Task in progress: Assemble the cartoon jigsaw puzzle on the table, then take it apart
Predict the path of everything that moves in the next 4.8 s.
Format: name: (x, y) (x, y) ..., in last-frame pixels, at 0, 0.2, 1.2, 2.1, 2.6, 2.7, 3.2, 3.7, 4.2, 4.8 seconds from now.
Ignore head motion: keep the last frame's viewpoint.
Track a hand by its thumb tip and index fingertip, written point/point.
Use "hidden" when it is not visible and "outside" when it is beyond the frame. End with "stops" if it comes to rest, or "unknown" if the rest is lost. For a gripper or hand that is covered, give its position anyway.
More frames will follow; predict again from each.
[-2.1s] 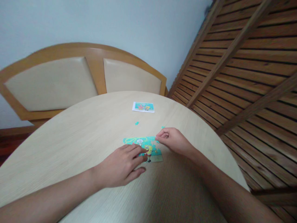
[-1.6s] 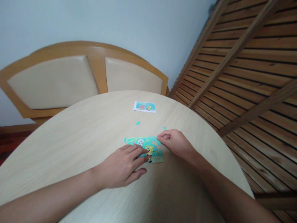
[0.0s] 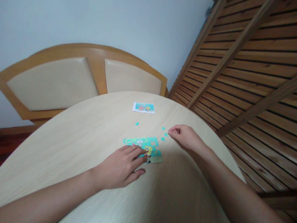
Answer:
small teal puzzle piece: (166, 134) (166, 135) (163, 134) (153, 140) stops
right hand: (169, 132)/(169, 133) (168, 133)/(168, 133) (164, 134)/(161, 133) (154, 142)/(151, 142) (154, 142)/(152, 142) (154, 142)/(152, 144) (159, 143)/(154, 143) (157, 144)/(153, 145) (157, 145)/(152, 146) (157, 147)/(153, 147)

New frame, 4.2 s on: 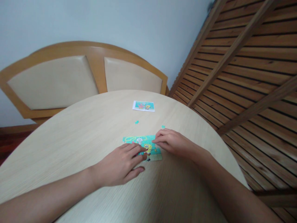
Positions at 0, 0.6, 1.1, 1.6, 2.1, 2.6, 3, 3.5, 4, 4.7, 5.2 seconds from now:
small teal puzzle piece: (163, 126) (163, 126) (163, 126) (163, 126) (163, 128) (165, 129) (162, 130) (157, 140) (156, 140) hidden hidden
right hand: (156, 143)/(152, 144) (156, 146)/(153, 145) (165, 130)/(161, 130) (167, 128)/(165, 127) (164, 128)/(162, 127) (165, 129)/(166, 129) (163, 131)/(163, 130) (158, 141)/(156, 141) (158, 140)/(155, 141) (163, 136)/(160, 136) (165, 138)/(164, 137)

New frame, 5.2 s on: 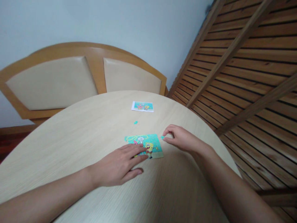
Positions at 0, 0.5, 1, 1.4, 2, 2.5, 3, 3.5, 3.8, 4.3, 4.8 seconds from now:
cartoon jigsaw puzzle: (144, 146) (142, 149) (142, 149) (142, 148) (150, 149) stops
small teal puzzle piece: (162, 138) (160, 138) (139, 143) (133, 139) (132, 142) (133, 145) (132, 144) (134, 145) (134, 145) (133, 143) hidden
left hand: (143, 172)/(149, 159) (130, 138)/(133, 137) (136, 144)/(138, 143) (131, 137)/(134, 137) (133, 141)/(133, 142) (135, 142)/(135, 144) (131, 147)/(135, 143) (133, 146)/(135, 146) (134, 147)/(135, 147) (133, 144)/(137, 139) (133, 143)/(138, 128)
right hand: (164, 138)/(163, 137) (161, 139)/(159, 139) (140, 145)/(139, 143) (137, 155)/(134, 141) (149, 157)/(144, 149) stops

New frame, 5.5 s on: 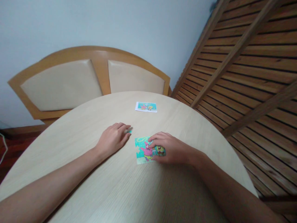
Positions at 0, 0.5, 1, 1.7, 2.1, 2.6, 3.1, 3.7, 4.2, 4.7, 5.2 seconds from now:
cartoon jigsaw puzzle: (154, 151) (154, 151) (154, 151) (154, 151) (154, 151) (154, 148) (154, 147) (153, 147) (153, 146) (156, 142) (175, 124)
small teal puzzle piece: (130, 131) (130, 137) (136, 147) (138, 147) (139, 149) hidden hidden hidden hidden hidden hidden
left hand: (129, 133)/(130, 129) (129, 137)/(134, 133) (137, 142)/(140, 139) (140, 146)/(142, 140) (138, 147)/(142, 144) (135, 150)/(139, 149) (135, 151)/(140, 148) (141, 155)/(145, 141) (141, 155)/(144, 138) (141, 151)/(143, 134) (140, 147)/(140, 133)
right hand: (153, 159)/(149, 150) (153, 159)/(148, 150) (153, 159)/(149, 150) (153, 158)/(149, 150) (153, 158)/(149, 150) (153, 157)/(149, 148) (152, 155)/(146, 143) (145, 159)/(144, 136) (145, 158)/(147, 134) (132, 182)/(142, 152) (157, 138)/(167, 126)

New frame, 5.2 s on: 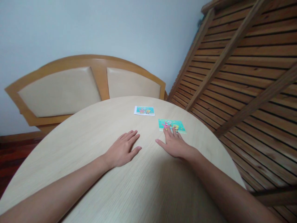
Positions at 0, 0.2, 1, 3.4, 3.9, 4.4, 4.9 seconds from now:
cartoon jigsaw puzzle: (171, 126) (169, 119) (169, 114) (145, 165) (136, 166) (135, 162) (140, 166)
right hand: (155, 139)/(164, 128) (155, 130)/(163, 121) (152, 145)/(154, 130) (149, 184)/(143, 169) (140, 181)/(133, 170) (141, 166)/(139, 143) (141, 165)/(142, 147)

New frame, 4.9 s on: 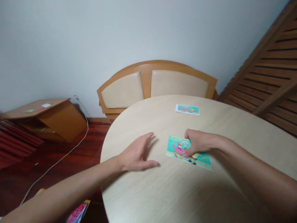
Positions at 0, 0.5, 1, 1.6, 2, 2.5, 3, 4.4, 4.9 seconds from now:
cartoon jigsaw puzzle: (188, 152) (195, 153) (196, 153) (195, 152) (197, 152) (198, 157) (198, 159) (202, 161) (204, 163)
left hand: (157, 166)/(154, 134) (182, 163)/(183, 129) (184, 163)/(186, 133) (181, 155)/(186, 143) (179, 153)/(188, 145) (175, 147)/(184, 140) unknown
right hand: (185, 156)/(185, 141) (187, 146)/(187, 142) (192, 143)/(190, 139) (201, 148)/(199, 139) (199, 166)/(198, 141) (201, 171)/(199, 148) (202, 172)/(197, 148) (202, 144)/(197, 139) (200, 142)/(195, 140)

